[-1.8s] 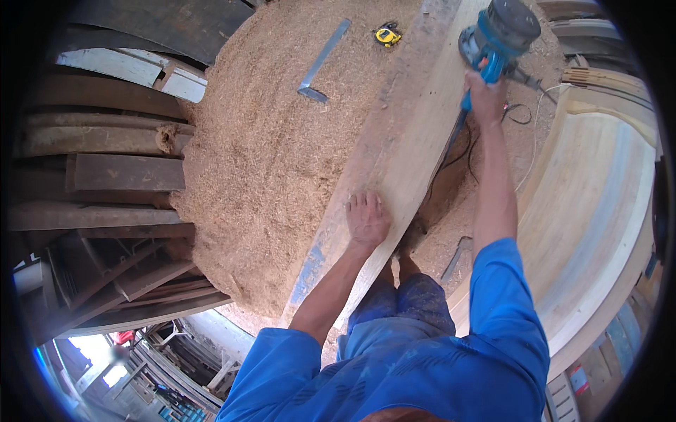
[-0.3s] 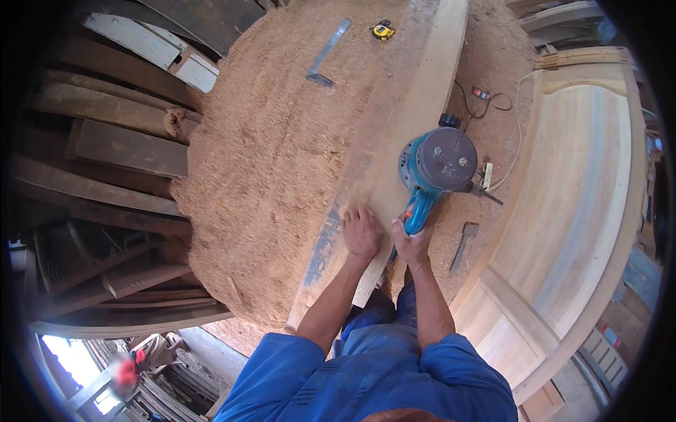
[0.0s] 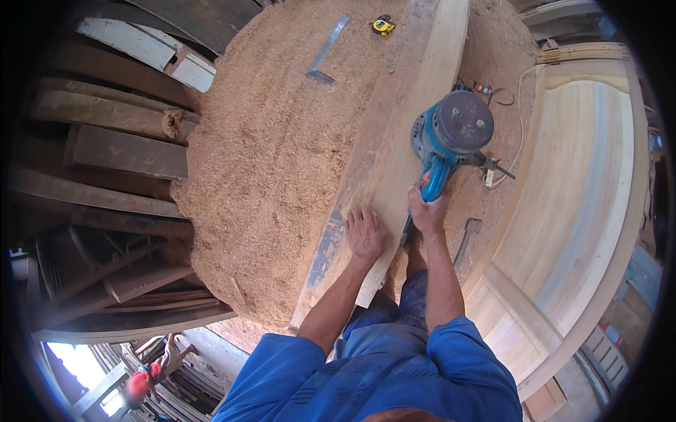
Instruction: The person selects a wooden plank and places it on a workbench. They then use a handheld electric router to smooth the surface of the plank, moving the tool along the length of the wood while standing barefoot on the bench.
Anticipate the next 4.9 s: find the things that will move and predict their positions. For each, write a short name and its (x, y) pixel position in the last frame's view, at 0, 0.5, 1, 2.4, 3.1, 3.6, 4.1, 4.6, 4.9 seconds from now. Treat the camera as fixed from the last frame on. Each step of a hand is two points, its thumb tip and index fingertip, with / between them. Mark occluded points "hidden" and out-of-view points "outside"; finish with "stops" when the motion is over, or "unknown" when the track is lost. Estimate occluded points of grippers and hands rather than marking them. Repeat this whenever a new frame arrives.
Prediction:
blue and grey electric router: (454, 130) (475, 55) (476, 43) (428, 204) (441, 166) (464, 90) (442, 155) (397, 273) (405, 251)
left hand: (374, 216)/(371, 213) (373, 219)/(371, 215) (373, 214)/(367, 211) (360, 247)/(355, 245) (360, 248)/(355, 245) (357, 250)/(353, 246) (358, 242)/(353, 238) stops
right hand: (411, 188)/(421, 181) (445, 98)/(450, 88) (449, 74)/(453, 69) (381, 256)/(391, 251) (396, 222)/(405, 211) (429, 135)/(435, 123) (407, 211)/(416, 194) (354, 315)/(363, 310) (359, 299)/(369, 293)

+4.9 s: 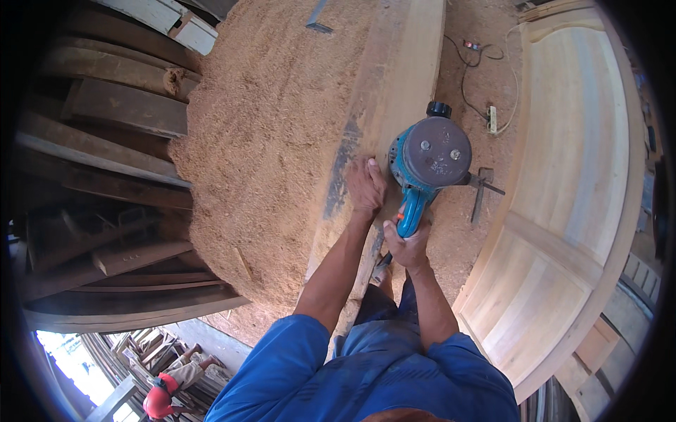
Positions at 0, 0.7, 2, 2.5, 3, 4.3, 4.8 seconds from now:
blue and grey electric router: (431, 156) (453, 30) (413, 216) (434, 143) (446, 77) (442, 90) (439, 92)
left hand: (373, 162)/(372, 159) (377, 161)/(373, 161) (362, 198)/(363, 193) (361, 200)/(361, 195) stops
right hand: (387, 224)/(398, 215) (427, 75)/(434, 64) (371, 273)/(381, 268) (392, 207)/(401, 194) (416, 132)/(423, 120) (408, 149)/(415, 138) (407, 154)/(413, 139)

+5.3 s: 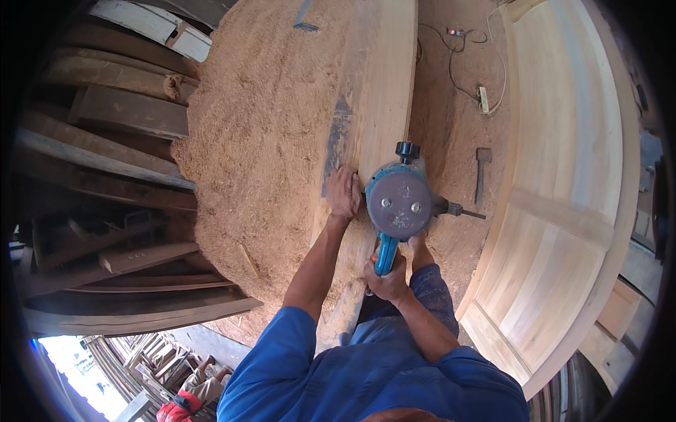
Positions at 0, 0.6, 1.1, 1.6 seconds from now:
blue and grey electric router: (399, 204) (415, 58) (418, 4) outside
left hand: (356, 175)/(356, 172) (410, 227)/(394, 199) (392, 103)/(381, 87) (383, 57)/(373, 60)
right hand: (367, 261)/(376, 251) (392, 118)/(398, 106) (401, 48)/(404, 38) (402, 11)/(405, 3)

